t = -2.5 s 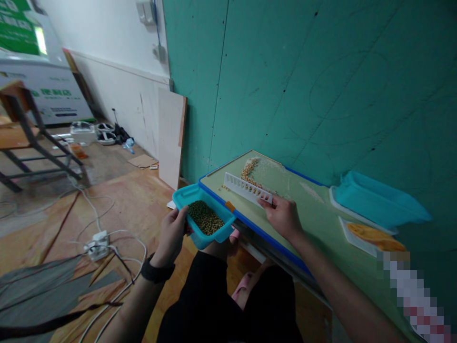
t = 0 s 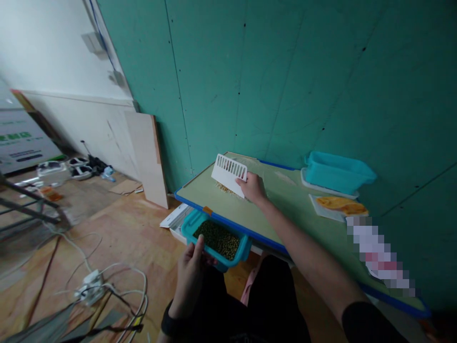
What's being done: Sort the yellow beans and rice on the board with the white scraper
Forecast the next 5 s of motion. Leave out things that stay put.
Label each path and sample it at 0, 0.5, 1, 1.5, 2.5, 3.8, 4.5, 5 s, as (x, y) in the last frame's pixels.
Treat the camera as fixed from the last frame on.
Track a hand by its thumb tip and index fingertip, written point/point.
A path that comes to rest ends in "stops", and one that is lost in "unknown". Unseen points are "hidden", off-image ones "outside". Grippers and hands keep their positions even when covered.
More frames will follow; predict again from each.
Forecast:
white slotted scraper: (229, 175) (228, 177) (224, 179) (221, 182) (217, 184) (234, 231) (215, 186) (218, 201)
blue plastic tub of beans: (215, 239) (213, 242) (213, 243) (213, 243) (213, 243) (214, 241) (199, 231) (199, 232)
left hand: (204, 237)/(204, 250) (200, 246)/(202, 256) (202, 245)/(203, 258) (198, 246)/(201, 259) (199, 245)/(202, 259) (200, 233)/(201, 246) (184, 226)/(185, 237) (187, 227)/(188, 239)
right hand: (237, 179)/(238, 180) (235, 181)/(237, 181) (232, 183)/(234, 183) (231, 186)/(230, 184) (227, 190)/(228, 188) (259, 238)/(250, 236) (227, 191)/(226, 189) (230, 206)/(229, 206)

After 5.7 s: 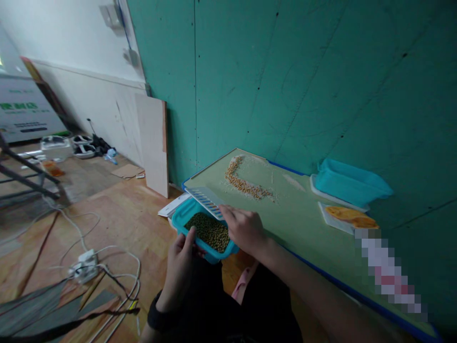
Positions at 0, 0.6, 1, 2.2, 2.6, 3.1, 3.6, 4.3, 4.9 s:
white slotted scraper: (205, 203) (246, 191) hidden (245, 179) (242, 180) (238, 183) (234, 185) (233, 186) (232, 188)
blue plastic tub of beans: (206, 230) (209, 240) (223, 245) stops
left hand: (198, 229)/(197, 242) (197, 240)/(196, 251) (211, 244)/(209, 260) (216, 245)/(213, 260) (215, 244)/(213, 259) stops
right hand: (229, 217)/(218, 207) (262, 203)/(256, 198) unknown

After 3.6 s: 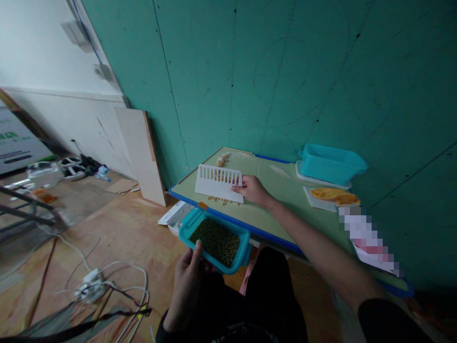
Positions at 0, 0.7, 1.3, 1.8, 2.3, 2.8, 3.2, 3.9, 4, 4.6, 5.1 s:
white slotted scraper: (219, 183) (218, 185) (217, 186) (216, 188) (214, 191) (217, 188) (220, 185) (214, 194) (214, 194) (224, 184) (219, 186)
blue plastic tub of beans: (214, 241) (214, 241) (214, 242) (208, 238) (209, 235) (209, 234) (208, 235) (207, 234) (208, 234) (212, 233) (212, 234)
left hand: (202, 242)/(205, 256) (202, 243)/(206, 257) (200, 242)/(203, 256) (193, 234)/(193, 248) (196, 231)/(197, 245) (194, 230)/(195, 242) (194, 229)/(195, 240) (191, 228)/(192, 241) (192, 228)/(192, 241) (199, 231)/(202, 244) (200, 231)/(201, 242)
right hand: (230, 189)/(230, 187) (231, 191)/(227, 187) (229, 192)/(226, 188) (228, 193)/(226, 189) (227, 197)/(223, 194) (227, 195)/(226, 192) (228, 194)/(227, 190) (224, 202)/(224, 200) (223, 202)/(224, 201) (231, 189)/(232, 187) (228, 192)/(229, 190)

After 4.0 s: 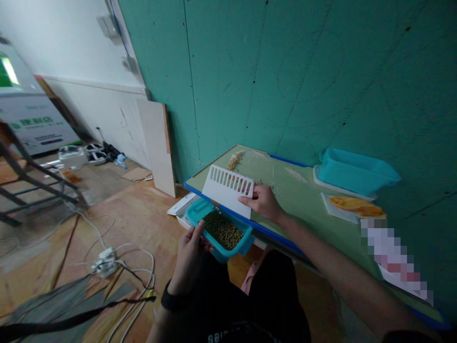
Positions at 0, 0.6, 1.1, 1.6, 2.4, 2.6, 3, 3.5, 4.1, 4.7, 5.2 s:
white slotted scraper: (228, 191) (238, 181) (234, 183) (231, 187) (244, 183) (243, 184) (239, 188) (234, 191) (239, 182) (214, 196) (271, 208)
blue plastic tub of beans: (220, 230) (224, 229) (224, 230) (224, 230) (229, 234) (229, 233) (227, 233) (227, 232) (224, 232) (224, 237) (223, 236)
left hand: (206, 221)/(204, 234) (212, 226)/(213, 238) (213, 225)/(213, 236) (213, 225)/(212, 237) (217, 233)/(218, 246) (218, 233)/(220, 242) (217, 233)/(218, 243) (219, 231)/(216, 247) (214, 230)/(212, 246) (213, 237)/(213, 248) (211, 237)/(212, 249)
right hand: (238, 199)/(238, 198) (245, 187)/(246, 185) (242, 190)/(243, 188) (239, 194)/(239, 191) (256, 188)/(257, 186) (254, 189)/(255, 187) (251, 193)/(251, 190) (245, 199)/(244, 194) (247, 196)/(247, 197) (235, 213)/(227, 204) (294, 222)/(280, 212)

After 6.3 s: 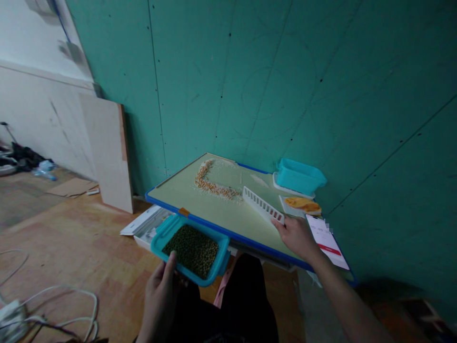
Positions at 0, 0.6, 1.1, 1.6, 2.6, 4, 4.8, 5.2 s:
white slotted scraper: (264, 207) (253, 198) (250, 193) (253, 178) (239, 180) (232, 182) (197, 189) (210, 202)
blue plastic tub of beans: (191, 250) (191, 249) hidden hidden (203, 252) (204, 247) (191, 246) (185, 246)
right hand: (274, 219)/(272, 222) (262, 209)/(264, 213) (257, 203)/(258, 206) (261, 186)/(261, 185) (247, 185)/(248, 183) (242, 186)/(245, 185) (208, 194)/(208, 191) (225, 205)/(226, 203)

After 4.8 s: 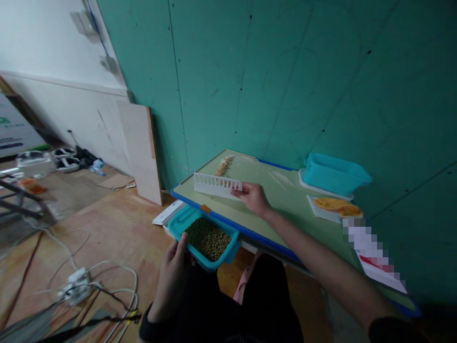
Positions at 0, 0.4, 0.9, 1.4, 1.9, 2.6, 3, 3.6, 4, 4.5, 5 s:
white slotted scraper: (218, 186) (231, 200) (264, 185) (254, 188) (249, 190) (247, 191) (250, 190) (250, 194) (247, 196) (247, 197) (249, 199)
blue plastic tub of beans: (213, 243) (207, 242) (220, 241) (226, 247) stops
right hand: (229, 191)/(229, 188) (247, 204)/(247, 201) (277, 190)/(277, 189) (267, 194)/(268, 191) (261, 196)/(261, 193) (260, 197)/(260, 193) (262, 197)/(262, 193) (263, 199)/(263, 195) (262, 201)/(261, 197) (262, 203)/(261, 199) (264, 205)/(263, 201)

